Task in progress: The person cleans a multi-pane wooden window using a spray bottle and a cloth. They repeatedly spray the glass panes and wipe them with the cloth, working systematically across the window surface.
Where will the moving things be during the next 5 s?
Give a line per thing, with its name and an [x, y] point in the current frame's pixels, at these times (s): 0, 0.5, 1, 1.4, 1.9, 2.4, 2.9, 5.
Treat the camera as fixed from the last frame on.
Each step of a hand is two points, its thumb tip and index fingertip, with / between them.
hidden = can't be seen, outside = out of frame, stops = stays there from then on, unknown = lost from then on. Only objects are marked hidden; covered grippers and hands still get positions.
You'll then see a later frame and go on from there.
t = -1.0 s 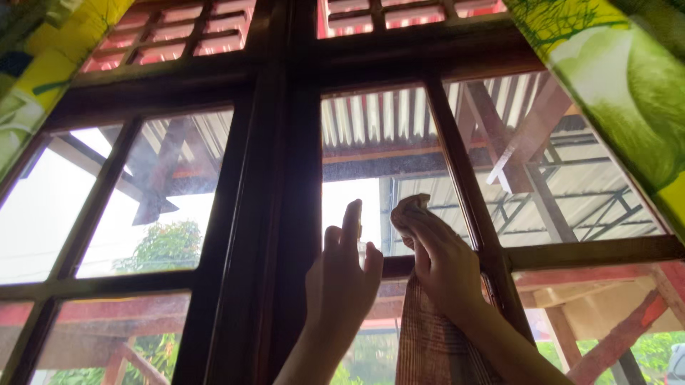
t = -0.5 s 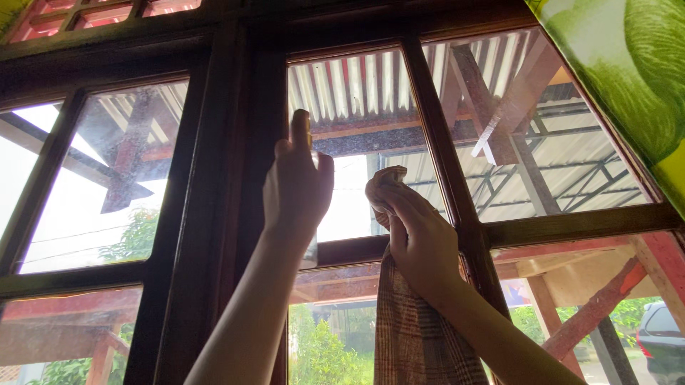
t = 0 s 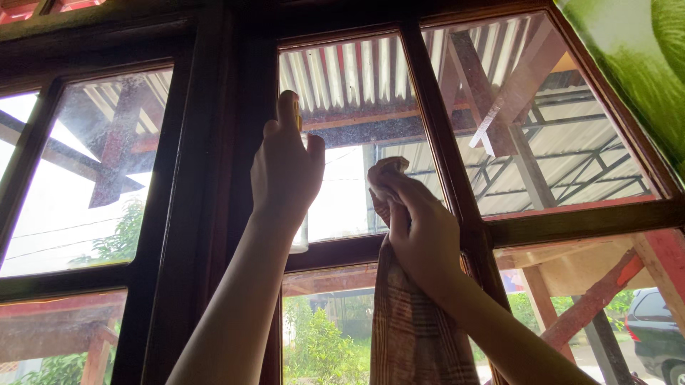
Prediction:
clear spray bottle with gold nozzle: [295, 180] [293, 188] [287, 217] [366, 220] [360, 211] [320, 182] [304, 184] [319, 174]
brown plaid cloth: [412, 294] [400, 271] [425, 281] [460, 288] [470, 267] [382, 240] [364, 217] [478, 280]
left hand: [311, 134]/[289, 94] [310, 144]/[287, 105] [302, 174]/[283, 137] [393, 181]/[382, 135] [389, 174]/[378, 136] [324, 143]/[299, 109] [312, 141]/[276, 109] [337, 170]/[325, 173]
right hand: [393, 199]/[385, 174] [389, 166]/[378, 144] [423, 165]/[416, 144] [457, 172]/[453, 150] [446, 155]/[436, 135] [363, 139]/[343, 127] [336, 108]/[324, 95] [412, 148]/[400, 144]

